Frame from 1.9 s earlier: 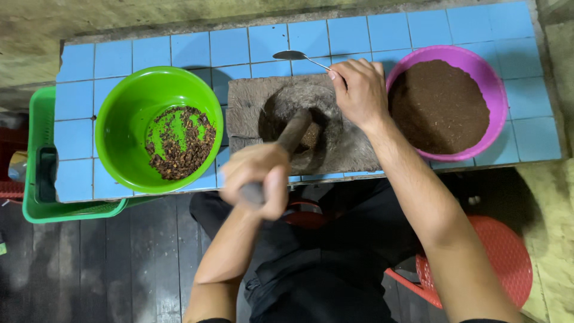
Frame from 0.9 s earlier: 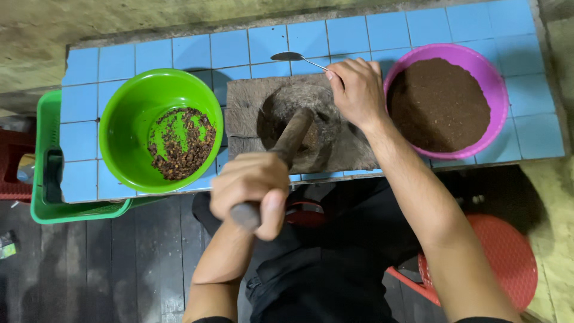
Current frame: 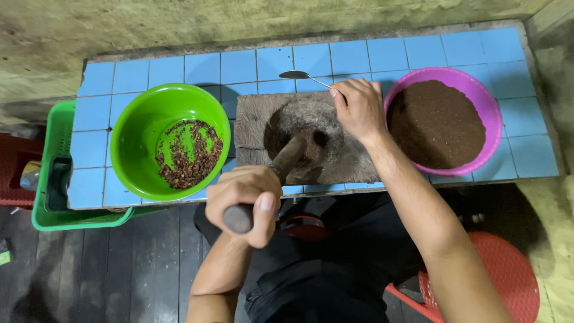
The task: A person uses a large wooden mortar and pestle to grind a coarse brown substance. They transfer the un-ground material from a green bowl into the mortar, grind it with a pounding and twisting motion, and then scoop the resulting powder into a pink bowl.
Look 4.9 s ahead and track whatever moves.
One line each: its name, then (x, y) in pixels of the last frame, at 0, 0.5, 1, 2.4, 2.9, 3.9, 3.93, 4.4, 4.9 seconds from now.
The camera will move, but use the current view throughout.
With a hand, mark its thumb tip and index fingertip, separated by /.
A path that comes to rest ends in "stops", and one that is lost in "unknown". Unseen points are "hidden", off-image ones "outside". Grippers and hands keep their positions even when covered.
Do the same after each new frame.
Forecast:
wooden pestle: (279, 167) (293, 159) (269, 164) (288, 157) (280, 166) (278, 167) (279, 166) (293, 157) (281, 166)
left hand: (274, 189)/(273, 207) (295, 155)/(291, 177) (257, 191)/(258, 208) (277, 151)/(273, 169) (268, 175)/(269, 195) (266, 197)/(262, 210) (264, 200)/(261, 213) (293, 159)/(290, 178) (277, 192)/(272, 204)

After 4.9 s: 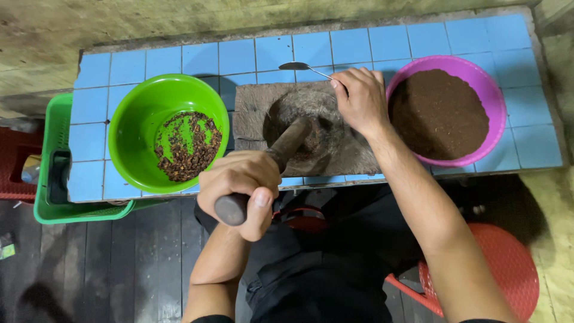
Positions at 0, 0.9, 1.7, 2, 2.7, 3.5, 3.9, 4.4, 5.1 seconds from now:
wooden pestle: (278, 155) (284, 150) (288, 149) (274, 157) (293, 147) (280, 136) (295, 138) (273, 140) (289, 144)
metal spoon: (313, 70) (313, 69) (314, 68) (313, 70) (314, 69) (309, 53) (310, 59) (312, 57) (315, 56)
left hand: (274, 182)/(269, 194) (280, 167)/(275, 182) (282, 144)/(281, 166) (265, 154)/(263, 174) (292, 152)/(288, 170) (277, 168)/(272, 181) (304, 139)/(296, 157) (261, 165)/(261, 177) (284, 138)/(278, 156)
right hand: (333, 82)/(331, 83) (332, 83)/(331, 83) (333, 82)/(331, 81) (333, 83)/(331, 82) (333, 82)/(331, 81) (329, 68)/(324, 68) (330, 69)/(326, 70) (331, 72)/(328, 71) (334, 69)/(329, 66)

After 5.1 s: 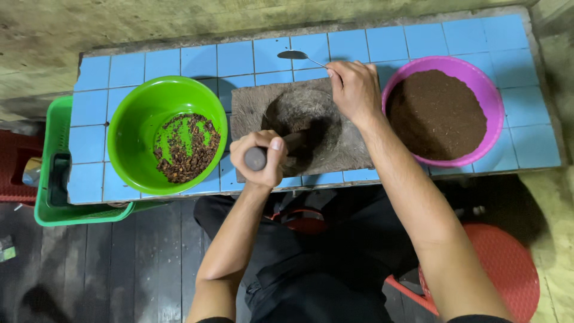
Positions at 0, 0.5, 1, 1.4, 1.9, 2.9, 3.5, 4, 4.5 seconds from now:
wooden pestle: (285, 145) (286, 146) (252, 161) (234, 153) (235, 151) (232, 151) (233, 151) (230, 142) (230, 141)
metal spoon: (311, 59) (309, 63) (310, 63) (309, 93) (321, 135) (322, 140) (321, 126) stops
left hand: (279, 140)/(274, 157) (284, 151)/(277, 165) (195, 158)/(206, 172) (145, 160)/(165, 172) (146, 157)/(166, 167) (149, 159)/(167, 167) (149, 156)/(167, 163) (150, 150)/(166, 154) (156, 148)/(171, 150)
right hand: (331, 73)/(325, 70) (331, 74)/(324, 71) (330, 75)/(325, 72) (332, 105)/(327, 100) (339, 147)/(335, 144) (338, 155)/(337, 154) (338, 146)/(338, 145) (336, 145)/(335, 142) (334, 145)/(333, 143)

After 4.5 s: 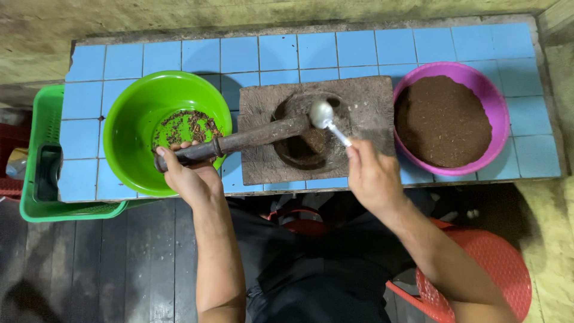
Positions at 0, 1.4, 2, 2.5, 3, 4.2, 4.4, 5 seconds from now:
wooden pestle: (238, 142) (233, 142) (234, 143) (235, 142) (234, 143) (237, 153) (243, 151) (369, 155)
metal spoon: (334, 129) (334, 137) (332, 136) (334, 124) (327, 110) (332, 143) stops
left hand: (159, 147)/(176, 150) (161, 150)/(173, 152) (161, 152)/(174, 153) (160, 152)/(175, 152) (161, 152)/(173, 153) (139, 152)/(164, 161) (139, 159)/(167, 170) (275, 183)/(296, 181)
right hand: (349, 151)/(348, 149) (344, 157)/(345, 156) (343, 157)/(340, 155) (344, 140)/(344, 140) (343, 124)/(339, 125) (337, 150)/(338, 133) (308, 186)/(304, 182) (370, 150)/(356, 144)

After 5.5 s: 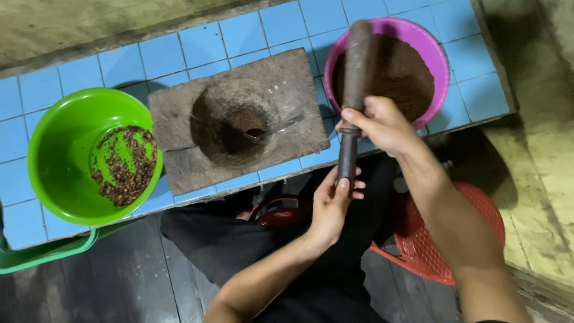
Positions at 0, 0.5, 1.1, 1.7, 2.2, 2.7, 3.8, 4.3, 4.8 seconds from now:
wooden pestle: (352, 106) (334, 118) (333, 121) (335, 130) (336, 119) (331, 159) stops
metal spoon: (273, 130) (273, 130) (273, 130) (273, 130) (273, 130) (275, 136) (256, 103) (270, 136) (265, 135)
left hand: (344, 179)/(347, 161) (340, 158)/(348, 157) (337, 158)/(342, 163) (344, 166)/(335, 159) (328, 195)/(336, 185) (198, 94)/(196, 79) (184, 92)/(189, 78) stops
right hand: (340, 111)/(339, 109) (335, 114)/(339, 114) (328, 116)/(329, 118) (326, 111)/(325, 113) (343, 107)/(340, 108) (279, 137)/(284, 131) (272, 108)/(258, 102) (285, 130)/(284, 129) (279, 134)/(285, 131)

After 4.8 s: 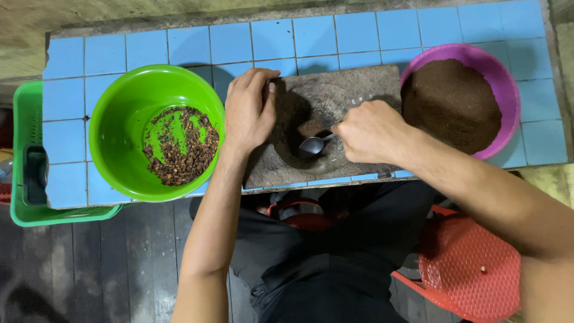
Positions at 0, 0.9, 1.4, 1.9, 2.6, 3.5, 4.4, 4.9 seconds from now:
metal spoon: (325, 139) (328, 127) (325, 128) (319, 111) (326, 133) (321, 110) (329, 141) (337, 127)
right hand: (351, 143)/(355, 140) (357, 131)/(357, 126) (350, 136)/(351, 129) (347, 119)/(339, 109) (351, 143)/(354, 138) (348, 122)/(344, 116) (351, 144)/(354, 147) (361, 127)/(358, 135)

